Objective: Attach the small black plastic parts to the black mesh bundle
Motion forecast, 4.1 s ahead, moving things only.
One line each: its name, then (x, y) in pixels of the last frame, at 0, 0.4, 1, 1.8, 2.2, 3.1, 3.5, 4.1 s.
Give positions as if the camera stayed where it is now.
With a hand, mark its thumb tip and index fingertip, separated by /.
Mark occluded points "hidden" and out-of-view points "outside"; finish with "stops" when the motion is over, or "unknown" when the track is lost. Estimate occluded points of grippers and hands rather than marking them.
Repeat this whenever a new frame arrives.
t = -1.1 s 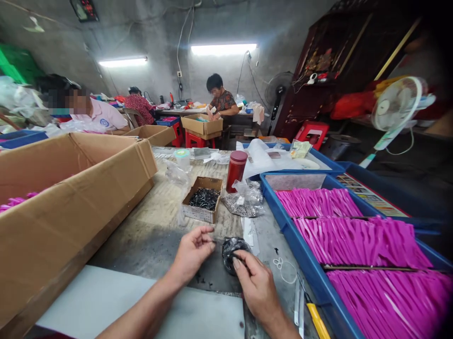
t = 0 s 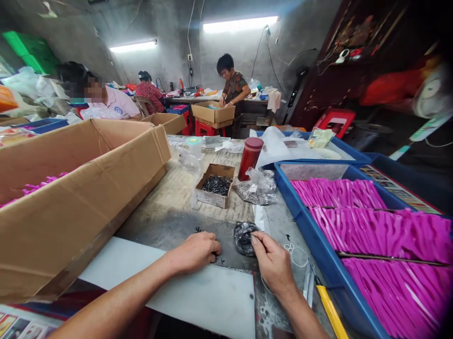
left hand: (214, 256)/(219, 260) (214, 250)/(219, 257) (224, 235)/(228, 232) (227, 238)/(226, 241) (231, 238)/(228, 241) (233, 238)/(230, 240) (234, 240)/(232, 241) (235, 242)/(232, 243)
right hand: (254, 238)/(248, 237) (257, 236)/(251, 235) (248, 242)/(244, 244) (250, 240)/(245, 241) (246, 240)/(241, 237) (237, 242)/(237, 238) stops

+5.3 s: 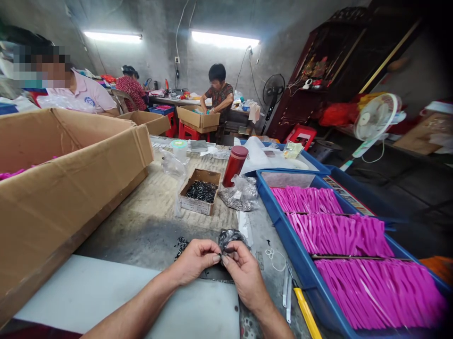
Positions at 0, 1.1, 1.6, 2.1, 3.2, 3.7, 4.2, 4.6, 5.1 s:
left hand: (223, 258)/(221, 262) (198, 187)/(200, 184) (207, 271)/(211, 277) (203, 272)/(209, 279) (220, 252)/(223, 260) (215, 249)/(217, 254) (214, 250)/(218, 254) (215, 250)/(218, 255) (218, 252)/(219, 256)
right hand: (224, 257)/(224, 252) (236, 248)/(235, 241) (239, 248)/(236, 242) (238, 248)/(235, 243) (231, 252)/(225, 253) (235, 249)/(228, 251) (232, 249)/(228, 252) (233, 247)/(230, 250) (238, 243)/(238, 243)

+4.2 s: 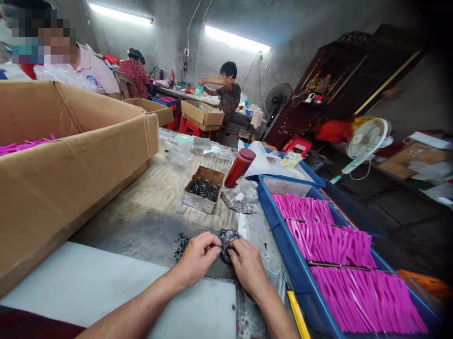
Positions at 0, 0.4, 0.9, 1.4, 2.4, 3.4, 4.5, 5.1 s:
left hand: (217, 248)/(221, 253) (218, 249)/(221, 254) (222, 251)/(222, 255) (227, 251)/(223, 254) (229, 250)/(223, 253) (231, 259)/(225, 261) (203, 185)/(204, 186) (195, 264)/(200, 268)
right hand: (232, 249)/(228, 252) (234, 247)/(230, 249) (242, 244)/(241, 244) (239, 247)/(235, 245) (230, 252)/(229, 248) (231, 255)/(232, 246) (243, 245)/(242, 241) (243, 247)/(241, 242)

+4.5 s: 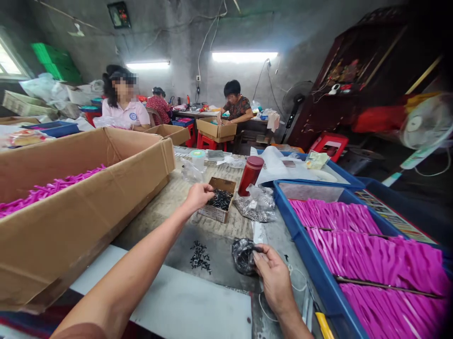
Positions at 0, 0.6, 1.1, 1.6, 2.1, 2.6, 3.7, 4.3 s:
left hand: (213, 195)/(214, 195) (208, 269)/(213, 273) (213, 252)/(214, 256) (224, 242)/(225, 242) (223, 248)/(230, 247) (224, 252)/(232, 251) (232, 257)/(234, 262) (232, 259)/(236, 264)
right hand: (252, 252)/(253, 248) (252, 254)/(252, 250) (252, 254)/(252, 251) (253, 254)/(249, 254) (248, 256)/(243, 259) (249, 257)/(243, 259) (243, 263)/(237, 265) (244, 264)/(237, 266)

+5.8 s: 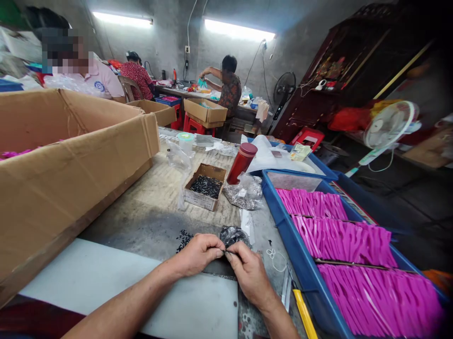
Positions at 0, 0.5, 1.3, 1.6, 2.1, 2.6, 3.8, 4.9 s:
left hand: (222, 251)/(225, 258) (222, 252)/(224, 258) (200, 181)/(204, 181) (198, 234)/(203, 240) (195, 257)/(200, 264) (197, 255)/(200, 262) (201, 253)/(202, 258) (226, 246)/(222, 255)
right hand: (229, 252)/(228, 260) (228, 252)/(226, 259) (240, 248)/(234, 244) (242, 247)/(236, 243) (242, 246)/(236, 243) (243, 245)/(236, 242) (241, 246)/(235, 243) (233, 252)/(226, 253)

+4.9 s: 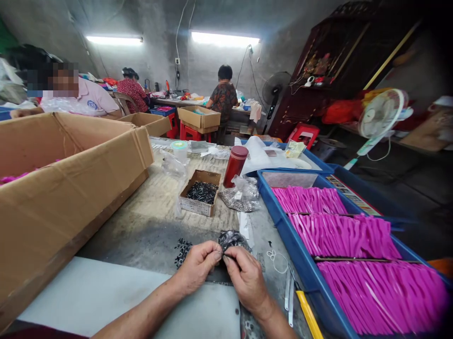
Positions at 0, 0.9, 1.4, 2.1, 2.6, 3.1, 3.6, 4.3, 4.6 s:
black mesh bundle: (232, 242) (229, 247) (236, 238) (238, 238) (234, 239) (223, 250) stops
left hand: (222, 252)/(219, 262) (214, 254)/(217, 259) (217, 257)/(218, 261) (244, 280)/(245, 281) (227, 267)/(229, 273) (209, 243)/(207, 241) (210, 243)/(209, 242) stops
right hand: (229, 258)/(223, 260) (233, 264)/(229, 257) (239, 252)/(234, 251) (243, 250)/(236, 251) (239, 253)/(232, 253) (229, 264)/(223, 261) (226, 253)/(222, 255) (226, 256)/(223, 258) (227, 255)/(224, 258)

